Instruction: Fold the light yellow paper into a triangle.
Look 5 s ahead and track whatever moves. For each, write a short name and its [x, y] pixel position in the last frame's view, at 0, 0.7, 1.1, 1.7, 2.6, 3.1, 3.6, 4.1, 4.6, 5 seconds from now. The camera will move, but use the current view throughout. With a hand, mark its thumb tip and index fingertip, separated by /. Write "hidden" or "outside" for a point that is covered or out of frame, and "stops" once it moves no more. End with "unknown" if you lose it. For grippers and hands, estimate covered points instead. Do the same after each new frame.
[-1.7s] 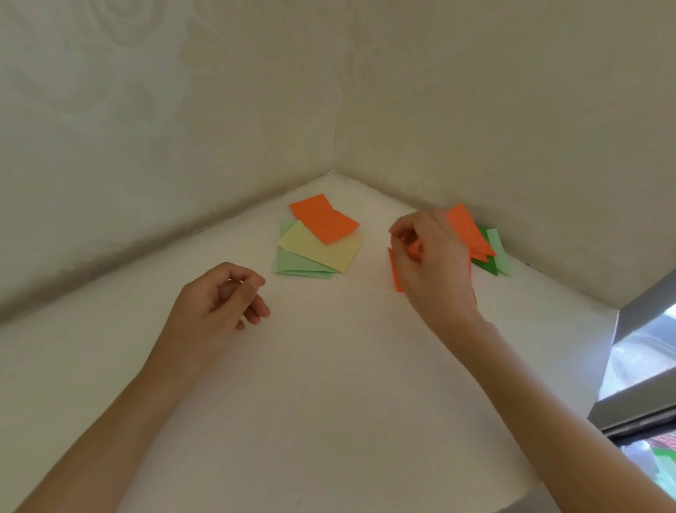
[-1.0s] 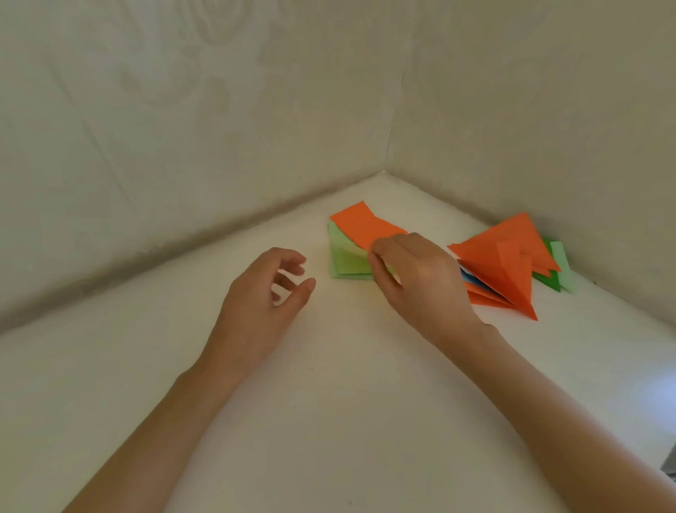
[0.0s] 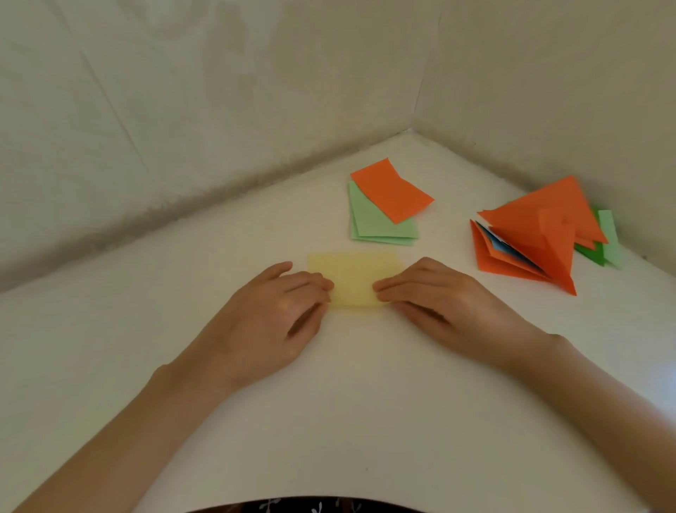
light yellow paper: [354, 279] [349, 272] [334, 273] [333, 282] [337, 292] [341, 260] [339, 248] [341, 245] stops
left hand: [324, 303]/[325, 301] [328, 290]/[318, 301] [319, 283]/[300, 293] [324, 293]/[314, 255] [343, 264]/[328, 255] [344, 236]/[345, 230] [332, 225]/[337, 226] [329, 224]/[330, 222] [333, 225]/[333, 216] [328, 219]/[332, 218]
right hand: [394, 297]/[379, 290] [371, 252]/[377, 266] [347, 250]/[360, 260] [342, 253]/[368, 252] [342, 253]/[366, 255] [353, 236]/[357, 240] [361, 224]/[368, 214] [368, 226]/[363, 220] [380, 220]/[371, 213] [374, 222]/[370, 216]

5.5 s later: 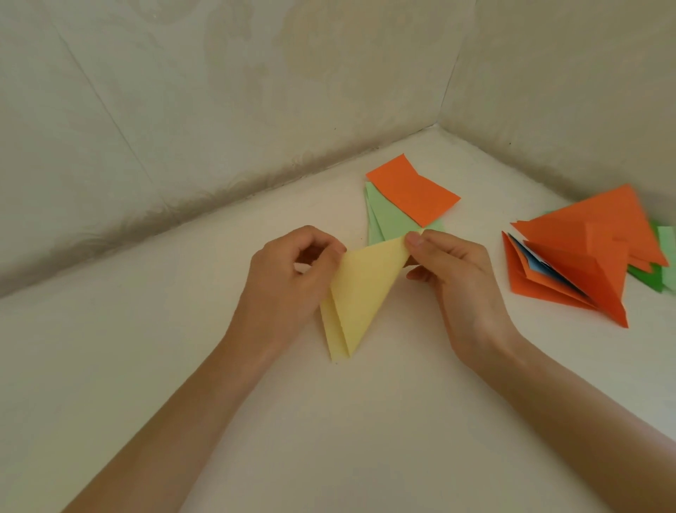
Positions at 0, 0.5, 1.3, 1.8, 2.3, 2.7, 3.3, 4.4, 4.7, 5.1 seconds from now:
light yellow paper: [361, 285] [375, 320] [364, 288] [343, 259] [327, 263] [335, 278] [336, 267] stops
left hand: [347, 242]/[351, 254] [384, 270]/[378, 295] [354, 238]/[352, 267] [316, 216]/[325, 242] [306, 227]/[313, 252] [312, 250]/[289, 213] [359, 315]/[360, 315] [355, 330]/[362, 319] [356, 335]/[369, 312] [356, 336]/[369, 319]
right hand: [407, 234]/[390, 258] [401, 230]/[398, 274] [370, 256]/[375, 285] [370, 260]/[384, 298] [375, 285]/[375, 243] [388, 274]/[382, 278] [385, 307]/[382, 306] [380, 300]/[379, 294] stops

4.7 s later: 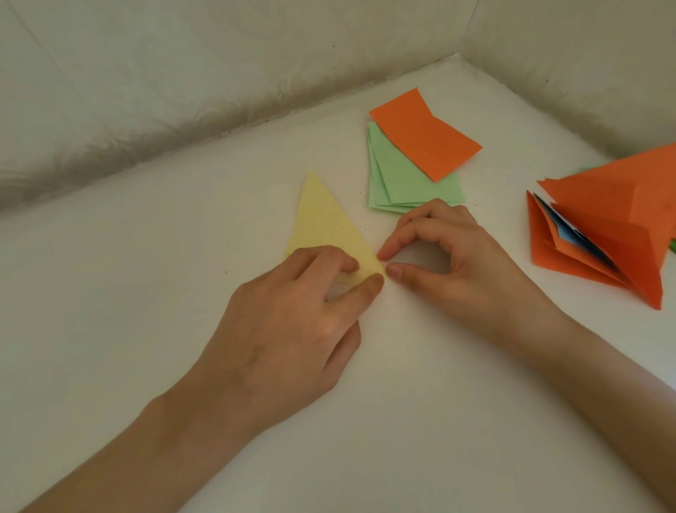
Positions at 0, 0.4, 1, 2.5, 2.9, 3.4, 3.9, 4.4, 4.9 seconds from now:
light yellow paper: [326, 232] [326, 232] [327, 235] [328, 249] [329, 245] stops
left hand: [349, 310]/[365, 282] [350, 311]/[365, 289] [349, 317]/[366, 287] [311, 279]/[318, 261] [310, 261]/[304, 257] [315, 254]/[294, 255] [306, 249]/[277, 256] [306, 250]/[276, 257] [307, 251]/[276, 262]
right hand: [378, 267]/[377, 258] [379, 269]/[374, 259] [375, 269]/[378, 249] [364, 286]/[370, 269] [361, 288]/[368, 266] [368, 256]/[375, 265] [366, 243]/[389, 264] [364, 255]/[377, 271] [375, 252]/[391, 258]

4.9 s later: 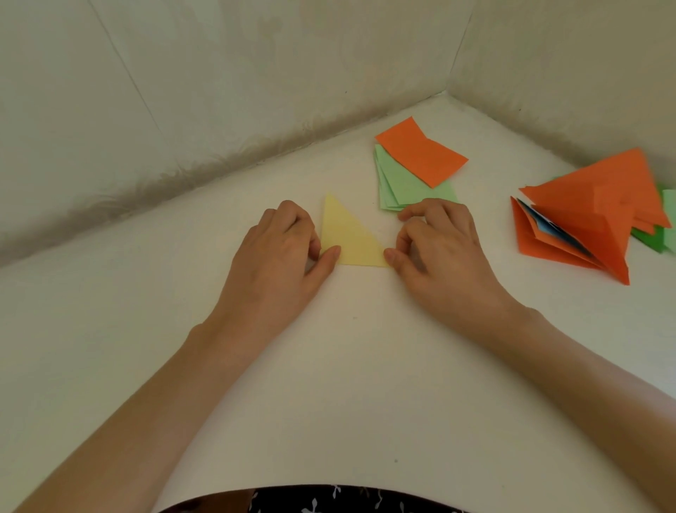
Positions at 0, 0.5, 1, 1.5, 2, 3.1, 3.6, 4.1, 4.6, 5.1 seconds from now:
light yellow paper: [348, 241] [348, 241] [348, 240] [349, 227] [348, 242] [350, 264] [350, 242] stops
left hand: [334, 249]/[309, 258] [332, 248]/[310, 256] [332, 245]/[310, 245] [371, 288]/[380, 259] [311, 289]/[323, 261] [353, 288]/[358, 227] [354, 285]/[339, 177] [359, 292]/[349, 268] [336, 260]/[315, 271] [324, 259]/[322, 252]
right hand: [388, 249]/[401, 255] [389, 248]/[389, 245] [392, 248]/[384, 245] [390, 247]/[386, 243] [395, 246]/[385, 241] [385, 253]/[377, 249] [389, 245]/[384, 197] [393, 287]/[393, 275] [384, 257]/[394, 268] [386, 265]/[377, 244]

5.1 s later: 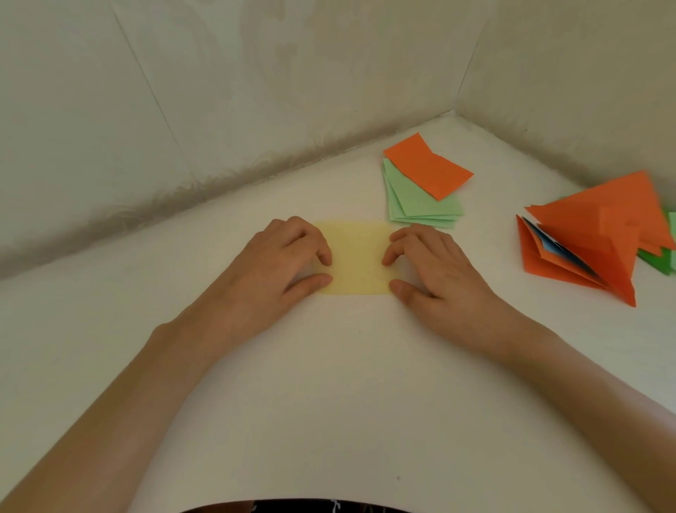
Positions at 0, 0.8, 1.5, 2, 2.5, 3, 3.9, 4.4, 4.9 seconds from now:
light yellow paper: [357, 258] [357, 248] [352, 263] [346, 259] [345, 267] [347, 270] [357, 279] [343, 273] [367, 261]
left hand: [331, 272]/[329, 266] [372, 311]/[384, 289] [354, 339]/[364, 308] [332, 311]/[337, 282] [350, 324]/[350, 297] [348, 324]/[349, 294] [339, 321]/[349, 300] [336, 304]/[316, 281] [349, 289]/[335, 283]
right hand: [391, 280]/[383, 259] [421, 266]/[392, 256] [406, 277]/[383, 267] [396, 299]/[370, 279] [383, 280]/[359, 247] [394, 285]/[361, 247] [345, 242]/[332, 220] [354, 275]/[361, 241] [373, 268]/[385, 281]

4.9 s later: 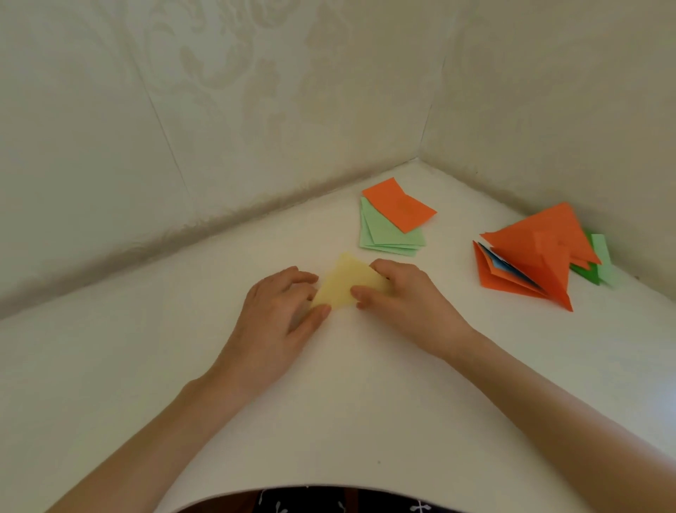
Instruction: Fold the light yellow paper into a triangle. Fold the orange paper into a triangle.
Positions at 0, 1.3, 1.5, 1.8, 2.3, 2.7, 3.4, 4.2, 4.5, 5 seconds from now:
light yellow paper: [346, 282] [512, 289] [514, 288] [559, 264] [521, 251] [508, 266] stops
small orange rectangular paper: [399, 205] [399, 205] [399, 205] [399, 205] [399, 205] [393, 202] [358, 231] [346, 288] stops
left hand: [332, 304]/[320, 303] [399, 264]/[397, 297] [401, 264]/[399, 295] [400, 266]/[404, 292] [399, 268]/[397, 300] [352, 265]/[359, 264] [344, 269]/[353, 234] [346, 307]/[336, 310] [341, 291]/[332, 302] [338, 288]/[335, 286]
right hand: [352, 286]/[362, 297] [535, 294]/[556, 288] [532, 295]/[545, 302] [570, 270]/[578, 283] [546, 248]/[579, 249] [405, 228]/[405, 211] [390, 242]/[396, 255] [373, 290]/[369, 293] [358, 271]/[373, 279] [354, 270]/[374, 280]

